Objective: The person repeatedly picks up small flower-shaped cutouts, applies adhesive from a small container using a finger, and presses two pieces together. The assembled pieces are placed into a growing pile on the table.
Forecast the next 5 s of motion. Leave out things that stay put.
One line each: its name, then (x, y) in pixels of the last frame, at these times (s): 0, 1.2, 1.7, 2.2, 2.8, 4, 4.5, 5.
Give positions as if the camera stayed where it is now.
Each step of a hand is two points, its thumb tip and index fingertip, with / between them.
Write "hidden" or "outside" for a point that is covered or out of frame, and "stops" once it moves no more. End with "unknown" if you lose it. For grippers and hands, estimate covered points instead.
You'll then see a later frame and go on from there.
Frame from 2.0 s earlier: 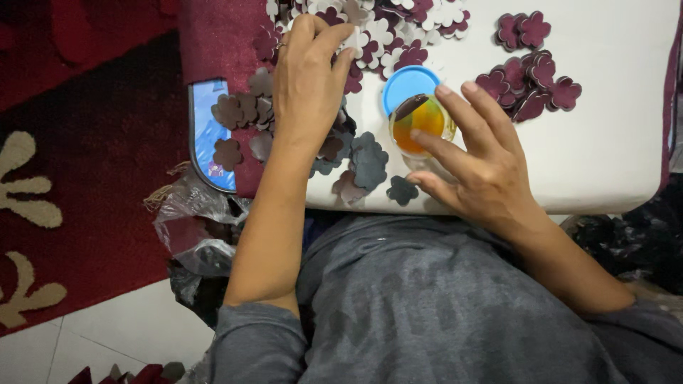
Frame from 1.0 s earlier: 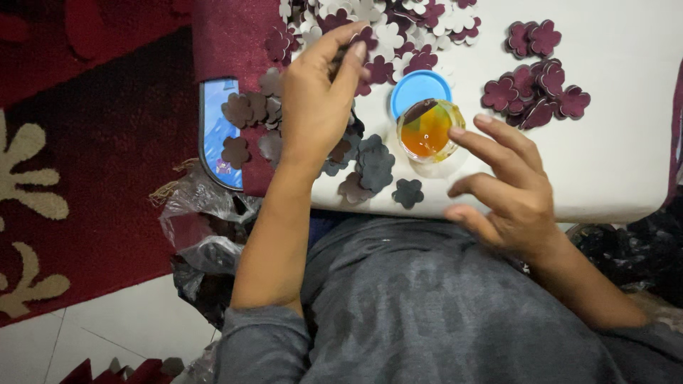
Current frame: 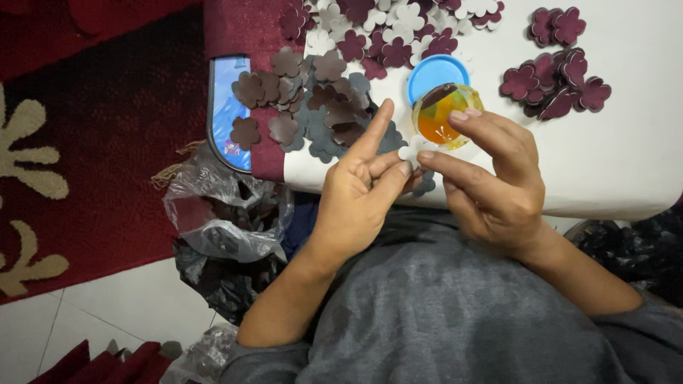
maroon and white flower cutout: (416, 153) (427, 182) (447, 170) (434, 179) (443, 176) (427, 200) (428, 191) (424, 195)
brown flower cutout: (366, 175) (366, 175) (366, 175) hidden hidden (421, 194) (423, 184) (422, 190)
left hand: (404, 167)/(388, 105) (407, 185)/(395, 126) (356, 170)/(352, 156) (392, 170)/(384, 147) (398, 165)/(393, 148) (410, 194)/(427, 182) (413, 193)/(425, 180) (411, 197)/(423, 175)
right hand: (449, 173)/(425, 158) (446, 182)/(460, 160) (459, 168)/(475, 132) (449, 177)/(452, 138) (459, 174)/(473, 131) (443, 193)/(446, 115) (439, 192)/(449, 111) (451, 181)/(465, 105)

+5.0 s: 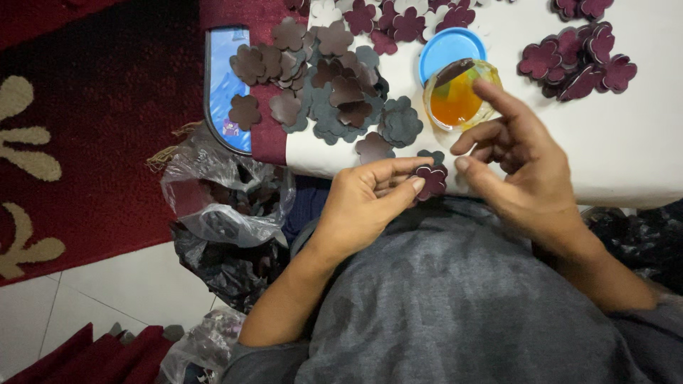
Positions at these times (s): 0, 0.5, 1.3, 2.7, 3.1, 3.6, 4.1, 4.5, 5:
maroon and white flower cutout: (430, 181) (430, 181) (429, 178) (433, 180) (440, 178) (440, 179) (435, 180) (574, 116) (583, 111)
left hand: (417, 183)/(429, 160) (419, 184)/(425, 150) (425, 185)/(407, 121) (421, 181)/(402, 120) (436, 197)/(403, 113) (442, 200)/(412, 115) (431, 185)/(408, 117) (395, 166)/(365, 105) (365, 137)/(351, 100)
right hand: (459, 167)/(477, 85) (442, 179)/(454, 101) (459, 162)/(468, 94) (454, 176)/(488, 80) (450, 173)/(478, 83) (454, 171)/(490, 83) (449, 177)/(493, 87) (598, 108)/outside (579, 97)/(681, 40)

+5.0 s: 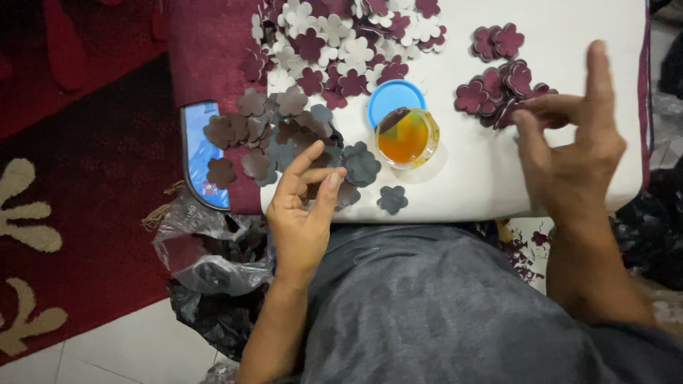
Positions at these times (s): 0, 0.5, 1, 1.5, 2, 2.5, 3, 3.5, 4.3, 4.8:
maroon and white flower cutout: (525, 131) (530, 126) (536, 120) stops
maroon and white flower cutout: hidden hidden (350, 81) (346, 148) (363, 171) (385, 173) (404, 185) (402, 188) (418, 198) (423, 192)
left hand: (337, 176)/(320, 145) (352, 85)/(340, 62) (352, 87)/(339, 81) (339, 156)/(335, 142) (359, 178)/(343, 144) (367, 179)/(349, 137) (384, 189)/(364, 137) (381, 188)/(360, 137) (353, 180)/(352, 165) (355, 203)/(344, 184)
right hand: (527, 116)/(595, 62) (498, 121)/(537, 76) (422, 164)/(427, 133) (401, 181)/(413, 140) (410, 201)/(426, 158) (437, 229)/(445, 201) (428, 194)/(402, 188) (431, 193)/(411, 184) (438, 198)/(458, 159) (437, 190)/(454, 151)

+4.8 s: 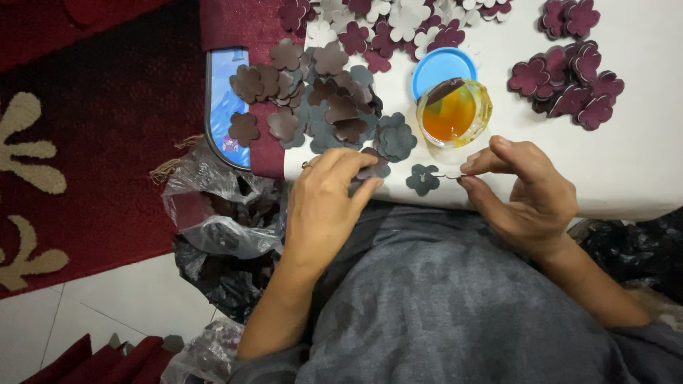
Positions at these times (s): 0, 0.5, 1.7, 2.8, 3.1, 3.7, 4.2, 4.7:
maroon and white flower cutout: (451, 177) hidden (396, 192) (434, 178) (423, 177) (420, 175) (417, 174) (411, 173)
brown flower cutout: (374, 165) (374, 163) (308, 141) (414, 173) stops
left hand: (377, 180)/(368, 159) (381, 179)/(373, 162) (300, 138)/(297, 131) (383, 167)/(392, 130) (386, 167)/(396, 132) (393, 172)/(390, 129) (412, 179)/(387, 123) (405, 174)/(377, 122)
right hand: (464, 177)/(496, 136) (419, 205)/(404, 161) (406, 194)/(388, 142) (458, 171)/(494, 88) (447, 172)/(479, 90) (440, 171)/(478, 89) (435, 171)/(476, 91) (475, 153)/(532, 74)

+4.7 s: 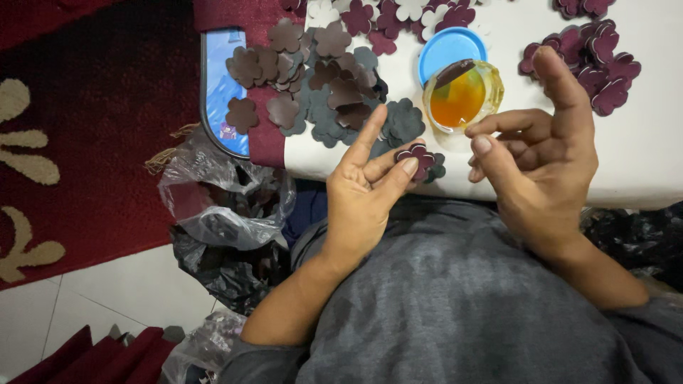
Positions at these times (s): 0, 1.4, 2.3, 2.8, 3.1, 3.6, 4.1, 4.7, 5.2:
maroon and white flower cutout: (415, 162) (427, 163) (434, 160) (427, 157) (432, 171) (428, 165) (434, 174) (430, 168) (461, 170)
left hand: (408, 163)/(380, 109) (416, 167)/(379, 104) (425, 169)/(386, 102) (413, 162)/(378, 104) (427, 177)/(406, 117) (414, 164)/(401, 120) (428, 180)/(417, 128) (424, 171)/(406, 119) (433, 180)/(417, 117)
right hand: (481, 141)/(543, 57) (438, 163)/(473, 76) (450, 155)/(472, 79) (450, 171)/(482, 76) (445, 169)/(485, 68) (448, 177)/(478, 81) (450, 168)/(489, 72) (470, 166)/(539, 68) (490, 167)/(539, 77)

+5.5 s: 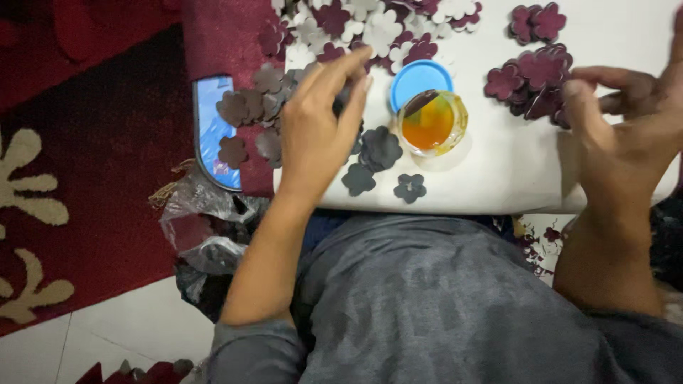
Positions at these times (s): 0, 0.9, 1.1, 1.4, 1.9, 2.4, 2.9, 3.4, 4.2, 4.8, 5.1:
maroon and white flower cutout: hidden (359, 95) (354, 130) (362, 152) (400, 167) (406, 178) (411, 181) (419, 195) (416, 187) stops
brown flower cutout: (311, 77) (311, 77) (311, 77) (311, 77) (311, 77) (311, 77) (311, 77) (311, 77) (315, 81) (325, 121) (331, 144)
left hand: (367, 84)/(364, 51) (352, 108)/(348, 93) (347, 138)/(346, 120) (353, 156)/(354, 140) (383, 174)/(373, 134) (392, 181)/(377, 131) (393, 184)/(380, 135) (403, 191)/(402, 155) (307, 80)/(299, 74) (251, 76)/(234, 52) (340, 144)/(330, 127)
right hand: (584, 101)/(670, 34) (413, 175)/(430, 131) (410, 171)/(430, 130) (424, 183)/(447, 148) (440, 194)/(423, 174) (432, 186)/(412, 176) (459, 174)/(458, 166) (439, 194)/(453, 154) (435, 190)/(443, 154) (431, 189)/(440, 151) (434, 188)/(438, 151)

